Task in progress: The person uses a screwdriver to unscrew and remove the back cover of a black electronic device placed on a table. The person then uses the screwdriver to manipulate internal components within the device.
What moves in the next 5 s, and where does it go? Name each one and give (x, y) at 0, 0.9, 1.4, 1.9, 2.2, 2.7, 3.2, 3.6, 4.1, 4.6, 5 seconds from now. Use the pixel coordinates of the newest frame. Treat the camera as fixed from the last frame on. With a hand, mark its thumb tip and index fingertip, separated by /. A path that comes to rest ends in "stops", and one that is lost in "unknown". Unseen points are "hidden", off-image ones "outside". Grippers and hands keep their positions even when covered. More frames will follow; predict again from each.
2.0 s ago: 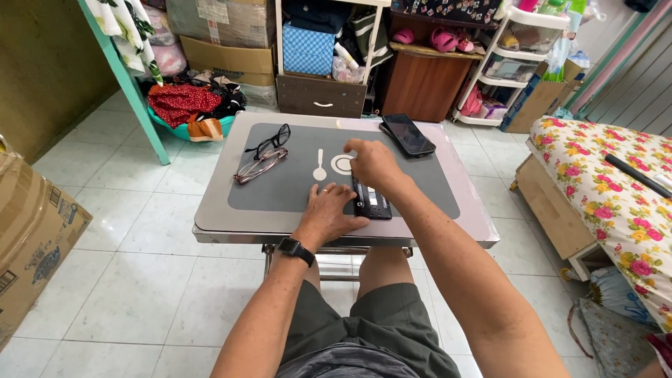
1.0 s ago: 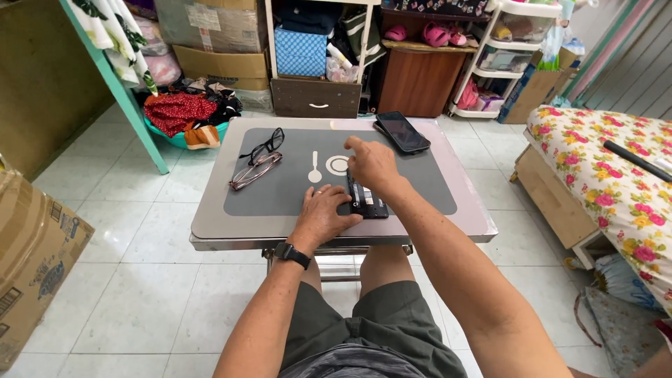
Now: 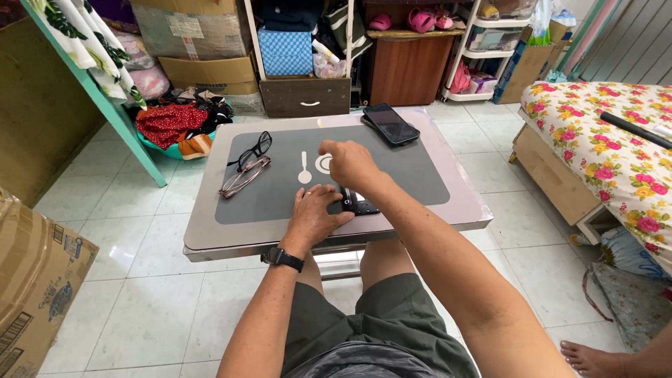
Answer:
left hand: (356, 216)/(343, 198) (355, 215)/(343, 198) (354, 216)/(343, 198) (355, 217)/(343, 198) (355, 217)/(342, 197) (364, 225)/(340, 178) (355, 218)/(339, 199) (357, 220)/(333, 219) (361, 221)/(342, 194) (361, 221)/(341, 200) (357, 221)/(340, 199)
right hand: (336, 162)/(323, 155) (335, 161)/(327, 147) (338, 162)/(339, 159) (333, 157)/(332, 154) (333, 159)/(338, 154) (332, 161)/(327, 153) (337, 158)/(331, 148) (339, 160)/(331, 147) (335, 159)/(329, 145) (334, 160)/(321, 152) (336, 162)/(327, 150)

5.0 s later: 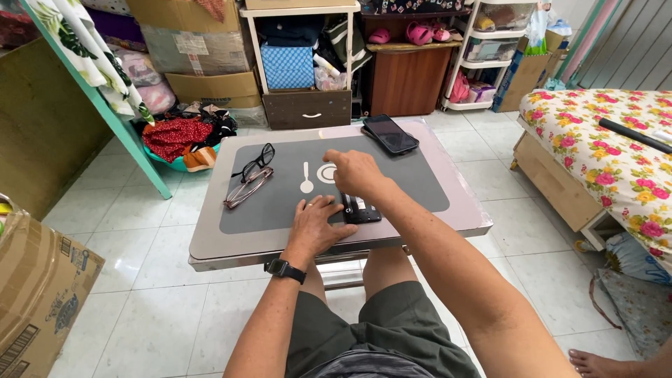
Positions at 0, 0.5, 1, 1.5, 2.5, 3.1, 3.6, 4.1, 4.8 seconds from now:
left hand: (358, 229)/(341, 208) (356, 228)/(342, 209) (412, 297)/(406, 278) (359, 298)/(361, 289) (330, 209)/(317, 198) stops
right hand: (337, 172)/(328, 161) (334, 173)/(323, 163) (342, 172)/(322, 160) (345, 173)/(321, 164) (339, 169)/(327, 159) (336, 170)/(329, 159) (342, 167)/(337, 157) (336, 171)/(322, 165) (337, 170)/(344, 168)

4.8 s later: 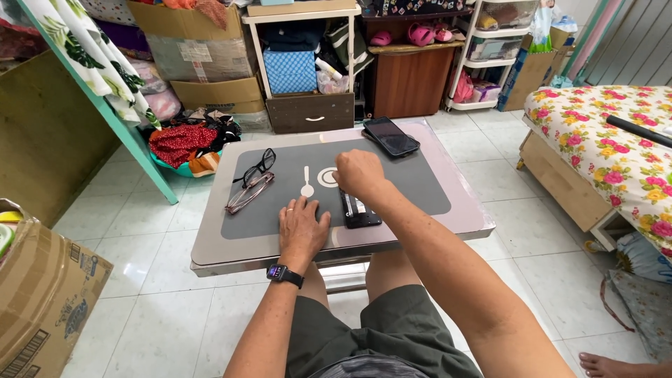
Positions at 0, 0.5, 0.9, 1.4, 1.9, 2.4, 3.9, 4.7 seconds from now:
right hand: (337, 175)/(344, 172) (335, 171)/(336, 164) (336, 175)/(330, 163) (339, 172)/(332, 159) (338, 174)/(325, 165) (340, 177)/(329, 165) (338, 169)/(337, 167) (339, 171)/(337, 163)

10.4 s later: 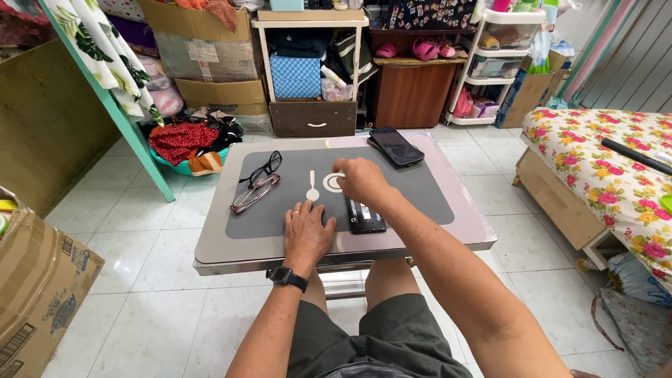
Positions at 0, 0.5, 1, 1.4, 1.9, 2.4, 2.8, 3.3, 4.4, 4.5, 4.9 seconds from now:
left hand: (334, 219)/(323, 208) (333, 219)/(323, 208) (335, 218)/(323, 208) (334, 219)/(323, 208) (334, 218)/(323, 208) (347, 226)/(334, 214) (351, 267)/(349, 230) (326, 261)/(346, 238) (309, 203)/(308, 202) (308, 205)/(308, 203) (311, 211)/(310, 210)

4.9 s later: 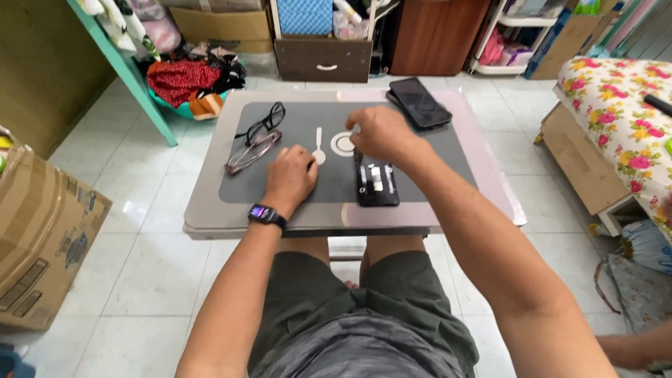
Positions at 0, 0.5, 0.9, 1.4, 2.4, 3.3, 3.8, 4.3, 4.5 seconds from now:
left hand: (314, 163)/(313, 162) (326, 170)/(323, 172) (324, 170)/(323, 174) (324, 169)/(324, 174) (362, 203)/(353, 181) (366, 205)/(353, 179) (367, 204)/(351, 183) (363, 203)/(356, 186) (362, 207)/(357, 187)
right hand: (354, 136)/(351, 129) (355, 134)/(351, 127) (356, 135)/(350, 130) (364, 141)/(345, 130) (366, 140)/(344, 126) (368, 141)/(348, 125) (366, 140)/(345, 125) stops

